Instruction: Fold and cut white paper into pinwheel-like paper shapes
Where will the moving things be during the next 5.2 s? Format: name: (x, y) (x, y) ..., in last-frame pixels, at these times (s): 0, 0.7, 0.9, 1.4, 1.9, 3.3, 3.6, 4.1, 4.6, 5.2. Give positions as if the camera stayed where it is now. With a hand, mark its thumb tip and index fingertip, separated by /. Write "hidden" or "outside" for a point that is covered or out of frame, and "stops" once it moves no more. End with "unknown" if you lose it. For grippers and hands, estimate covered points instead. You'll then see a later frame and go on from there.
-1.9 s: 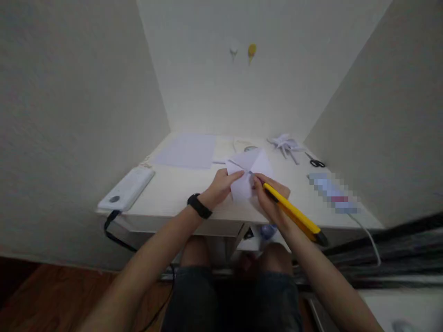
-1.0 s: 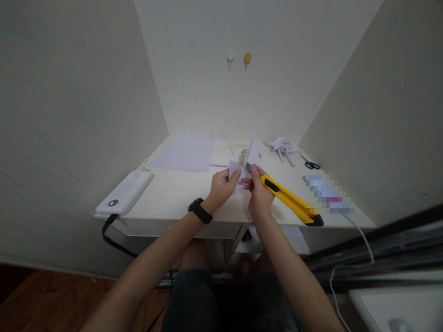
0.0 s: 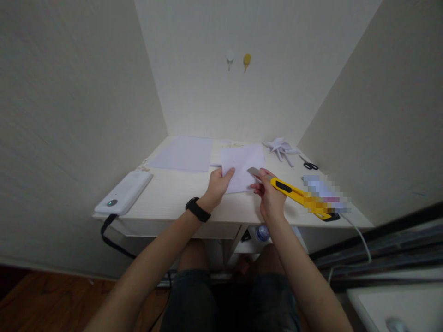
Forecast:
slit white paper square: (242, 167) (246, 185) (246, 185) (246, 185) (246, 185) (245, 178) (246, 179) (242, 177) (241, 182) (232, 193)
yellow utility knife: (298, 196) (310, 200) (307, 199) (275, 197) (286, 171) (275, 172) stops
left hand: (236, 168)/(236, 170) (254, 182)/(250, 192) (258, 190)/(249, 199) (249, 177)/(239, 185) (230, 156)/(227, 159) (230, 168)/(224, 173) (234, 165)/(228, 167) (236, 171)/(234, 167) (237, 176)/(234, 171) (211, 168)/(211, 168)
right hand: (261, 170)/(262, 170) (260, 189)/(257, 186) (264, 193)/(258, 188) (283, 207)/(281, 196) (284, 179)/(287, 180) (259, 171)/(257, 169) (253, 187)/(252, 182) (252, 187)/(250, 182) (251, 187)/(249, 186) (249, 188)/(251, 180)

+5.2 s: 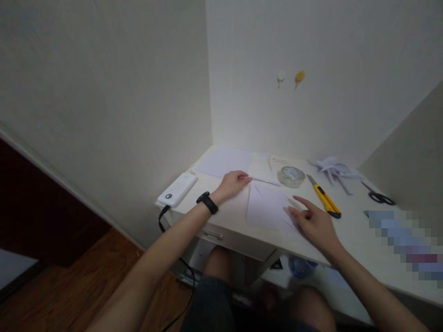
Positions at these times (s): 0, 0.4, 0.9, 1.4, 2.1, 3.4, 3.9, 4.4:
small thin white stick: hidden hidden hidden hidden (271, 182) hidden (302, 192) (295, 195)
left hand: (251, 178)/(250, 179) (192, 161)/(194, 163) (194, 169)/(195, 170) (194, 173)/(197, 172) (271, 188)/(268, 186) (280, 214)/(275, 205) (282, 203)/(278, 203) (281, 195)/(274, 198)
right hand: (290, 207)/(293, 199) (295, 207)/(297, 198) (295, 207)/(296, 199) (296, 207)/(297, 199) (294, 193)/(290, 188) unknown

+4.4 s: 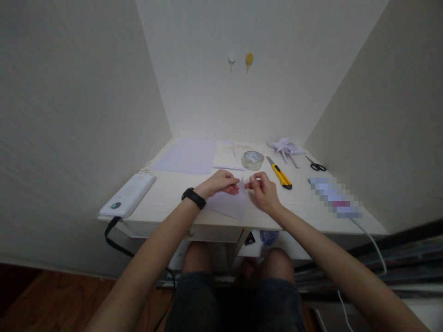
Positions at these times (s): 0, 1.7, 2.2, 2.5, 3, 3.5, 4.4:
slit white paper square: (231, 198) (227, 191) (234, 195) (238, 197) (236, 198) (242, 193) (242, 187)
small thin white stick: (255, 179) (257, 177) (258, 176) (258, 176) (254, 176) (258, 175) (256, 169)
left hand: (243, 181)/(237, 186) (240, 209)/(230, 209) unknown
right hand: (250, 179)/(252, 181) (254, 175)/(255, 178) (255, 175)/(254, 177) (255, 176)/(254, 176) (252, 175)/(252, 176) (258, 169)/(258, 173) (255, 163)/(256, 169)

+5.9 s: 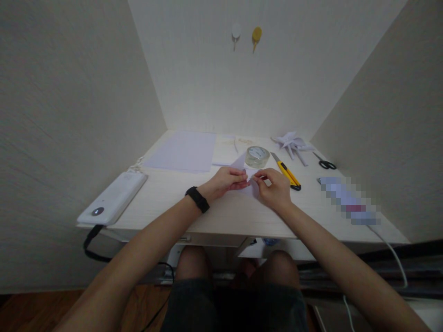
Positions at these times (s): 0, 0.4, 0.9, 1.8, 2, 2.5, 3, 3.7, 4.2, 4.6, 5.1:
right hand: (257, 177)/(255, 179) (256, 178)/(254, 180) (256, 179)/(253, 181) (244, 183)/(247, 177) (244, 184)/(248, 177) (244, 185)/(249, 172) (244, 187)/(249, 172) (247, 185)/(251, 172) (248, 184)/(251, 171) (248, 185)/(251, 174) (248, 185)/(251, 176)

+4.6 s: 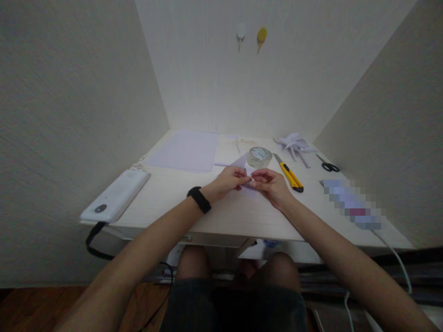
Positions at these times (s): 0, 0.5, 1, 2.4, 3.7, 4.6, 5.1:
slit white paper square: (244, 174) (244, 174) (244, 175) (243, 177) (246, 176) (244, 183) (242, 186)
left hand: (252, 180)/(246, 182) (252, 181)/(246, 183) (252, 183)/(249, 183) (250, 184)/(249, 184) (249, 174)/(248, 173) (232, 170)/(231, 162) (225, 169)/(224, 166)
right hand: (250, 185)/(253, 175) (251, 185)/(253, 176) (251, 186)/(251, 175) (250, 185)/(251, 175) (255, 173)/(251, 166) (257, 170)/(255, 174) (254, 174)/(252, 178)

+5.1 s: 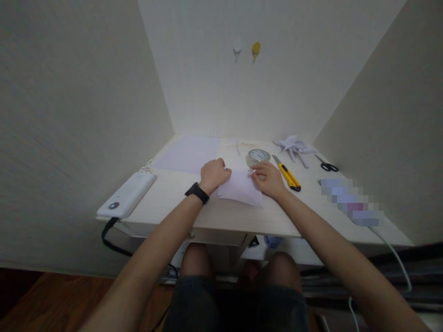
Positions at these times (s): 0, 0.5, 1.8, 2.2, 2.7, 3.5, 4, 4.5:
left hand: (225, 170)/(224, 167) (228, 179)/(224, 173) (244, 177)/(245, 178) (243, 177)/(244, 174) (244, 176)/(243, 173) (242, 177)/(244, 174) stops
right hand: (253, 174)/(251, 178) (252, 176)/(252, 180) (251, 175)/(252, 181) (247, 176)/(255, 184) (247, 175)/(254, 168) (250, 174)/(249, 175) (248, 179)/(245, 180) (250, 179)/(249, 181)

